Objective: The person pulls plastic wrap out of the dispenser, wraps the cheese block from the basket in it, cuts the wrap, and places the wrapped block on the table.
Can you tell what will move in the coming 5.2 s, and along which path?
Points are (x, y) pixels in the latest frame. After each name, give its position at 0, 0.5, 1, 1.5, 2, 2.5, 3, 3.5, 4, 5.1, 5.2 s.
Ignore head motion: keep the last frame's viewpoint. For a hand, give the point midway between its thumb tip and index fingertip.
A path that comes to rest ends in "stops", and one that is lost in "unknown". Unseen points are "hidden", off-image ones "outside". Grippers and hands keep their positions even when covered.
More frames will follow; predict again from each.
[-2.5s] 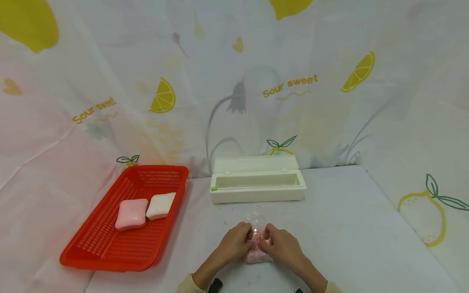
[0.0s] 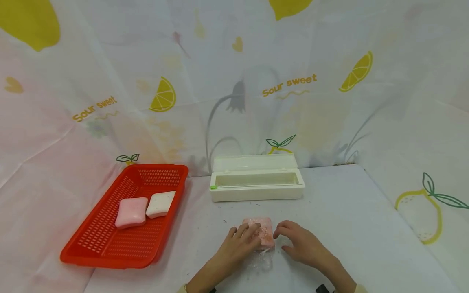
pink cheese block in plastic wrap: (259, 233) (258, 232) (257, 232) (258, 236) (259, 237) (259, 237) (260, 241) (262, 239) (260, 235) (325, 212) (325, 211)
left hand: (250, 246) (250, 251) (249, 249) (249, 236) (252, 236) (252, 238) (247, 240) (246, 231) (249, 236) (239, 234) (238, 234)
right hand: (275, 245) (263, 256) (258, 254) (259, 238) (255, 229) (258, 236) (266, 239) (266, 227) (261, 234) (329, 211) (331, 211)

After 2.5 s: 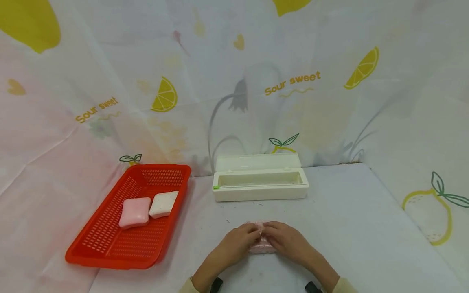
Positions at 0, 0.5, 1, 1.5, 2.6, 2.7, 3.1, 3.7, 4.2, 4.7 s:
pink cheese block in plastic wrap: (262, 238) (264, 243) (265, 242) (263, 237) (330, 214) stops
left hand: (255, 239) (250, 241) (249, 231) (252, 236) (242, 234) (241, 235) (230, 223) (223, 187) (223, 186) (223, 176)
right hand: (261, 236) (269, 240) (269, 228) (264, 235) (334, 211) (335, 211) (333, 206) (292, 182) (292, 183) (293, 173)

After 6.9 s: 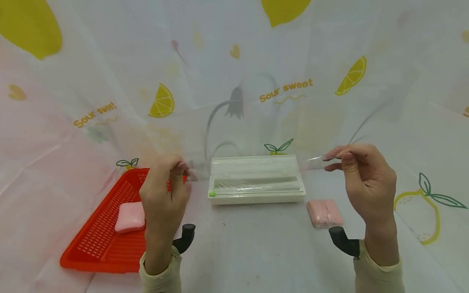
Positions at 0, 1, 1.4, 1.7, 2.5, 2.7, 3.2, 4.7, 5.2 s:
clear plastic wrap sheet: (256, 171) (260, 219) (259, 235) (258, 241) (255, 246) stops
left hand: (180, 163) (203, 244) (209, 274) (211, 287) outside outside outside (124, 208) (124, 216)
right hand: (335, 158) (322, 225) (313, 257) (308, 272) (299, 292) stops

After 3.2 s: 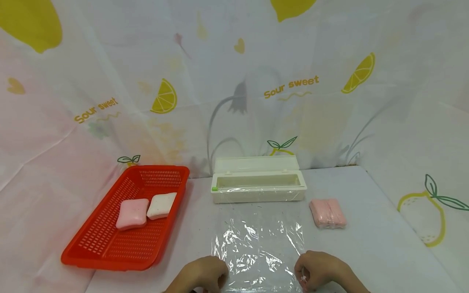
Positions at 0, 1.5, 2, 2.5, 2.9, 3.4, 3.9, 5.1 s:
pink cheese block: (133, 213) (133, 213) (135, 213) (135, 209) (135, 205) (150, 201) (185, 204) (254, 232)
left hand: (213, 291) (126, 205) (126, 214) unknown

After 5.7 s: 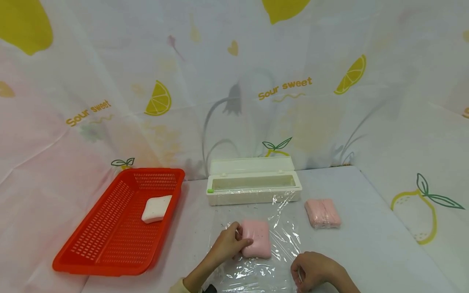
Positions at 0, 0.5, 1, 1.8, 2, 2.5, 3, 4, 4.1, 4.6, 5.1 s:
clear plastic wrap sheet: (256, 251) (256, 251) (256, 251) (256, 247) (256, 242) (256, 233) (256, 229) stops
left hand: (244, 239) (236, 247) (221, 288) (210, 286) (212, 274) (213, 247) (216, 234) (222, 237) (228, 243) (242, 252) (242, 245)
right hand: (297, 290) (297, 290) (297, 291) (299, 288) (300, 280) (292, 240) (288, 227) (284, 229) (278, 234) (263, 250) (262, 243)

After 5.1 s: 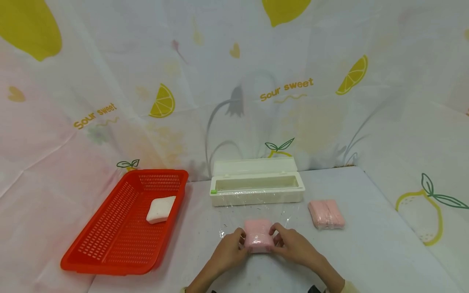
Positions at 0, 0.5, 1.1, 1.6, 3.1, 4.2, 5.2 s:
pink cheese block: (259, 235) (257, 224) (256, 209) (255, 206) stops
clear plastic wrap sheet: (259, 227) (257, 218) (256, 208) (255, 205) (259, 207) (259, 207) (257, 204)
green sliding cutter: (213, 192) (213, 192) (213, 192) (213, 192) (213, 190) (300, 186) hidden
left hand: (245, 246) (246, 226) (241, 203) (240, 198) (214, 190) (215, 190) (222, 199)
right hand: (265, 244) (262, 222) (259, 204) (259, 200) (211, 190) (297, 188) (289, 194)

